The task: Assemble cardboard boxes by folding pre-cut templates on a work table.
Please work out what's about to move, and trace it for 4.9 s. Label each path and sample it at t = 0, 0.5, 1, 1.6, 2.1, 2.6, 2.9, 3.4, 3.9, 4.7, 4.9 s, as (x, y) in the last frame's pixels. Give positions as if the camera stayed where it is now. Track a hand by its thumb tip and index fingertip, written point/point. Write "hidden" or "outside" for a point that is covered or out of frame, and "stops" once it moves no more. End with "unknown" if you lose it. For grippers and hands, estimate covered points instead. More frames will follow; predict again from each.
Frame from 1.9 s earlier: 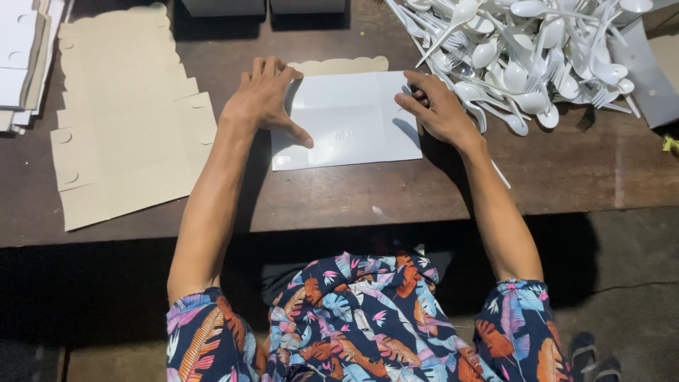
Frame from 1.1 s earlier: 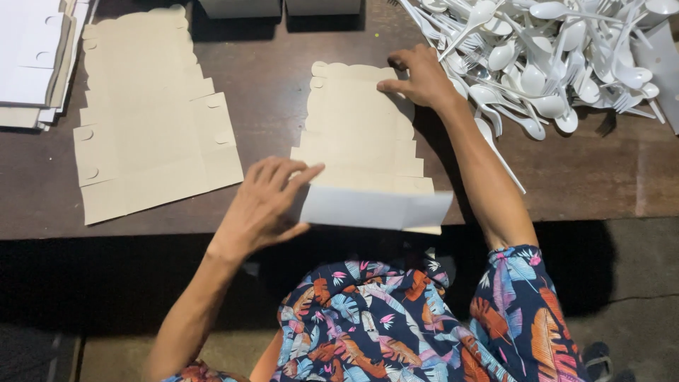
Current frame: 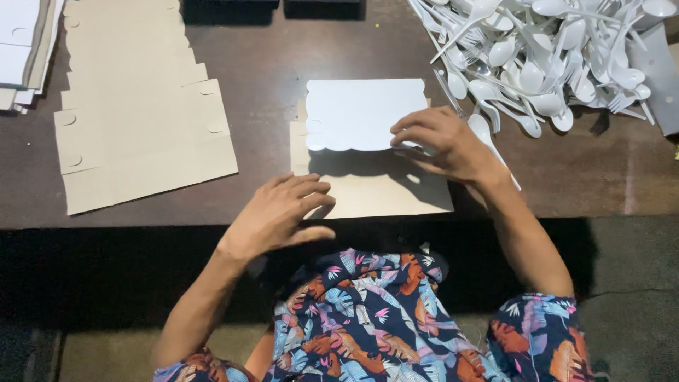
tan and white cardboard box template: (368, 146) (368, 148) (369, 146) (370, 147) (366, 147) (364, 146) (365, 147) (370, 165) (360, 177) (365, 171) (363, 172)
left hand: (335, 235)/(331, 206) (353, 129)/(341, 93) (352, 125)/(341, 84) (352, 126)/(343, 88) (357, 148)/(335, 83) (349, 152)/(332, 77) (336, 160)/(336, 88) (339, 103)/(332, 88) (344, 97)/(340, 65) (347, 108)/(337, 75) (348, 109)/(336, 74)
right hand: (402, 155)/(395, 145) (388, 156)/(384, 144) (390, 118)/(401, 78) (393, 118)/(405, 85) (347, 126)/(348, 87) (390, 135)/(400, 86) (390, 156)/(396, 92) (403, 104)/(407, 93) (381, 89)/(392, 78) (353, 110)/(353, 82) (384, 105)/(388, 78)

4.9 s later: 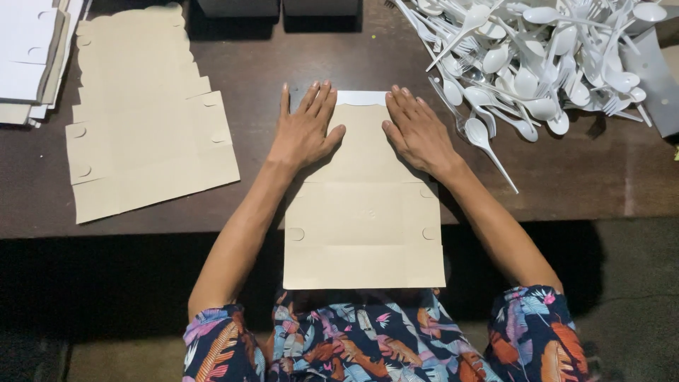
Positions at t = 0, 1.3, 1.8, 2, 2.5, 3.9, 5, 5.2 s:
left hand: (347, 128)/(335, 93) (329, 135)/(297, 90) (334, 127)/(295, 89) (337, 126)/(297, 88) (340, 132)/(320, 90) (317, 110)/(321, 86) (321, 123)/(319, 98) (321, 144)/(322, 124)
right hand: (382, 123)/(385, 96) (388, 109)/(396, 83) (334, 115)/(344, 85) (334, 115)/(344, 85) (331, 115)/(340, 83) (338, 111)/(323, 90) (329, 106)/(327, 91) (326, 105)/(327, 91)

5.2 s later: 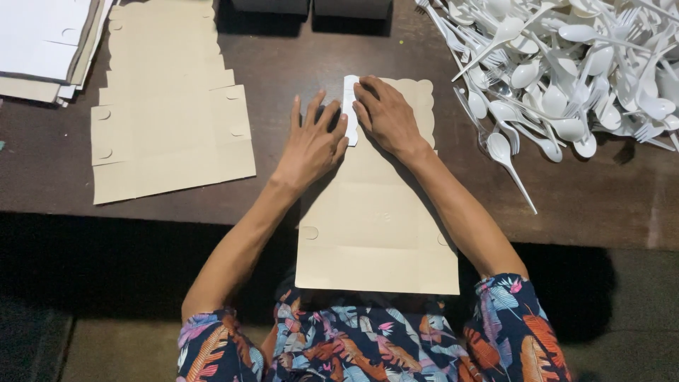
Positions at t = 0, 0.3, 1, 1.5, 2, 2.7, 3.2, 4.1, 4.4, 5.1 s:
tan and white cardboard box template: (379, 186) (382, 184) (384, 183) (384, 184) (378, 173) (374, 168) (377, 167) (384, 159) stops
left hand: (346, 139)/(348, 120) (352, 160)/(347, 153) (349, 123)/(353, 97) (341, 163)/(350, 134) (336, 167)/(320, 142) (347, 176)/(346, 141) (331, 159)/(320, 162) (338, 132)/(338, 113) (346, 127)/(336, 94) (348, 142)/(322, 98)
right hand: (353, 101)/(355, 87) (354, 101)/(355, 86) (359, 99)/(359, 87) (357, 103)/(358, 88) (359, 90)/(361, 78) (347, 138)/(344, 119) (350, 150)/(346, 123) (359, 163)/(348, 123) (354, 171)/(349, 122) (351, 170)/(348, 122)

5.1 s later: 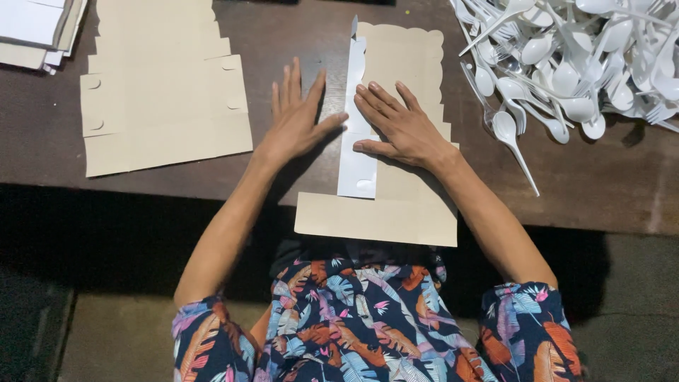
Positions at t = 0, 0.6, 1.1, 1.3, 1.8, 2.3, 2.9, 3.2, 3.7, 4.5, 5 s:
tan and white cardboard box template: (393, 136) (391, 135) (390, 136) (391, 135) (387, 131) (397, 125) (396, 122) (401, 120) (402, 113) stops
left hand: (351, 118)/(325, 71) (350, 152)/(328, 95) (345, 92)/(320, 41) (351, 90)/(322, 38) (337, 189)/(320, 107) (295, 214)/(302, 210) (314, 213)/(312, 175) (344, 203)/(355, 178) (353, 200)/(352, 175) (346, 234)/(344, 148) (354, 115)/(331, 73)
right hand: (353, 147)/(351, 97) (352, 145)/(350, 95) (356, 145)/(351, 94) (356, 145)/(352, 93) (355, 147)/(351, 96) (363, 132)/(363, 83) (359, 133)/(362, 87) (368, 137)/(356, 130) (359, 207)/(359, 140) (361, 206)/(361, 136) (363, 207)/(363, 135)

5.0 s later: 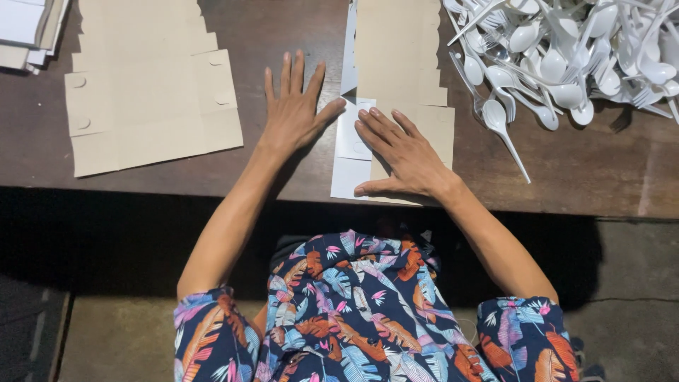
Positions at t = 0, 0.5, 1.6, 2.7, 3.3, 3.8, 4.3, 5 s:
tan and white cardboard box template: (395, 98) (396, 97) (390, 142) (385, 139) (383, 132) stops
left hand: (345, 101)/(322, 60) (345, 187)/(323, 115) (437, 91)/(382, 18) (398, 63)/(403, 33) (398, 53)/(402, 26) stops
right hand: (357, 194)/(355, 121) (358, 193)/(357, 121) (429, 28)/(434, 16) (416, 25)/(409, 17) (403, 54)/(408, 25) (394, 101)/(400, 72) (405, 38)/(410, 12) (396, 122)/(397, 90)

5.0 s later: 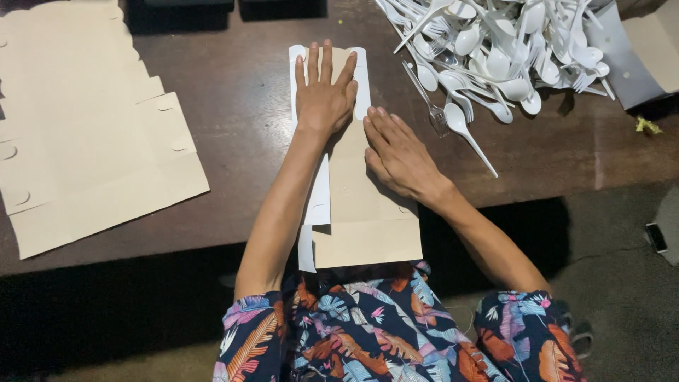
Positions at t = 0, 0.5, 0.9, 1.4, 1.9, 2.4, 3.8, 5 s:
tan and white cardboard box template: (355, 156) (357, 151) (362, 151) (356, 150) (356, 148) (346, 147) (333, 142) (334, 138)
left hand: (355, 81)/(354, 53) (354, 72)/(347, 45) (384, 134)/(368, 82) (364, 122)/(371, 82) (361, 116)/(362, 93) (360, 123)/(367, 104) (365, 155)/(356, 109) (363, 155)/(355, 111)
right hand: (367, 151)/(363, 119) (375, 128)/(394, 120) (398, 129)/(414, 125) (390, 119)/(402, 132) (389, 112)/(401, 124) (375, 125)/(364, 130) (373, 180)/(370, 155) (380, 187)/(372, 163)

